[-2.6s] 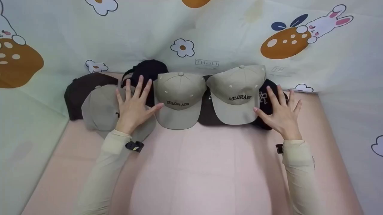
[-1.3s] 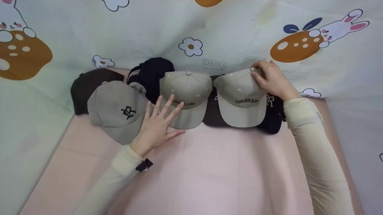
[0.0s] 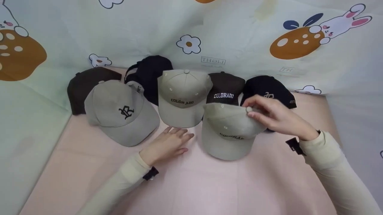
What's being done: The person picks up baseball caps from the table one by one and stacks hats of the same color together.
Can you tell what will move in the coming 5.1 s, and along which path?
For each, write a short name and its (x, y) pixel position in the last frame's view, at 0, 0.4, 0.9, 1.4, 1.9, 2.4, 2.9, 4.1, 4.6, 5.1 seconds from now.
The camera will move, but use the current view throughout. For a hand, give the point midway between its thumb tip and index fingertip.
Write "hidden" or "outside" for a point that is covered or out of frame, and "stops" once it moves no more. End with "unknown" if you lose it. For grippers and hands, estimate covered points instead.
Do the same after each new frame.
beige COLORADO cap: (231, 130) (228, 145) stops
beige COLORADO cap: (183, 97) (183, 97) (183, 97) (183, 97) (183, 97) (183, 97) (183, 98) (201, 85) (213, 88) (221, 103)
left hand: (188, 144) (193, 151) (203, 162) (205, 164) (205, 165) (206, 167) (205, 167) (203, 166) (204, 165) (197, 163)
right hand: (243, 113) (235, 121) (233, 114) (234, 102) (221, 81) (195, 74) (176, 79) (203, 63) (223, 69) (233, 87)

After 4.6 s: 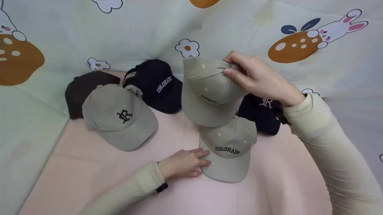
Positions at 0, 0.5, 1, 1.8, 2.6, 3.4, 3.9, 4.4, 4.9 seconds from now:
beige COLORADO cap: (212, 93) (220, 108) (226, 127) (227, 158) (226, 155) (227, 151) stops
left hand: (203, 170) (196, 167) (183, 156) (188, 159) (198, 168) (197, 164) (173, 139) (138, 109) (109, 85)
right hand: (221, 74) (231, 91) (236, 112) (230, 142) (224, 124) (229, 121) (249, 137) (250, 166) (243, 172)

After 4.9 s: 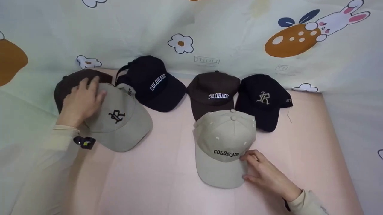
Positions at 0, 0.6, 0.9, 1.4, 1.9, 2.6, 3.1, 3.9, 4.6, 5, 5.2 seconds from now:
beige COLORADO cap: (223, 149) (223, 149) (223, 149) (223, 149) (223, 149) (223, 149) (223, 149) (223, 149) (238, 123) (244, 123) (245, 123)
beige cap with R logo: (117, 117) (115, 116) (113, 116) (123, 115) (146, 128) (179, 164) (211, 177) (225, 165) (226, 166) (232, 166) (233, 166)
left hand: (99, 85) (97, 90) (103, 88) (120, 90) (146, 107) (181, 150) (220, 160) (243, 134) (220, 144) (227, 144) (227, 144)
right hand: (240, 170) (241, 170) (241, 170) (240, 170) (240, 169) (244, 166) (252, 160) (261, 153) (266, 151) (271, 145) (274, 136)

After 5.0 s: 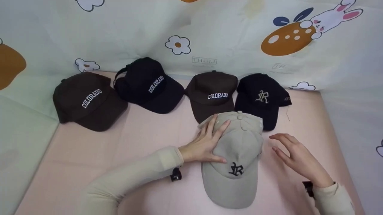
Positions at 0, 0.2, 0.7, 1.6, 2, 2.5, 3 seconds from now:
beige COLORADO cap: (242, 122) (243, 122) (234, 123) stops
black cap with R logo: (261, 99) (261, 99) (261, 99) (260, 100) (267, 100) (269, 94) (261, 84)
left hand: (226, 143) (225, 143) (192, 130) (155, 131) (156, 133) (155, 133) (151, 133)
right hand: (270, 144) (272, 134) (275, 98) (264, 78) (280, 73) (277, 74) (266, 63)

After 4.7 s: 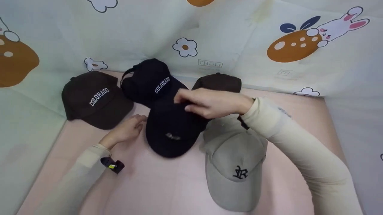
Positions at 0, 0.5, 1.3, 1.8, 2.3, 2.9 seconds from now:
black cap with R logo: (174, 128) (177, 139) (172, 134) stops
black COLORADO cap: (150, 82) (150, 82) (160, 83) (160, 83) (153, 81) (144, 57)
left hand: (144, 125) (145, 107) (138, 70) (146, 68) (149, 58) (140, 34)
right hand: (179, 108) (170, 110) (191, 120) (217, 122) (229, 131) (230, 131)

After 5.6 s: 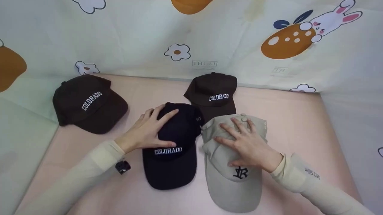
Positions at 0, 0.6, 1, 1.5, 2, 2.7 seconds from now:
beige cap with R logo: (235, 168) (251, 170) (265, 171) stops
brown COLORADO cap: (212, 96) (212, 96) (212, 96) (212, 96) (212, 96) (217, 102)
left hand: (175, 128) (173, 129) (170, 128) (169, 126) (173, 127) (189, 162)
right hand: (220, 153) (238, 154) (255, 154) (253, 141) (236, 103) (212, 82)

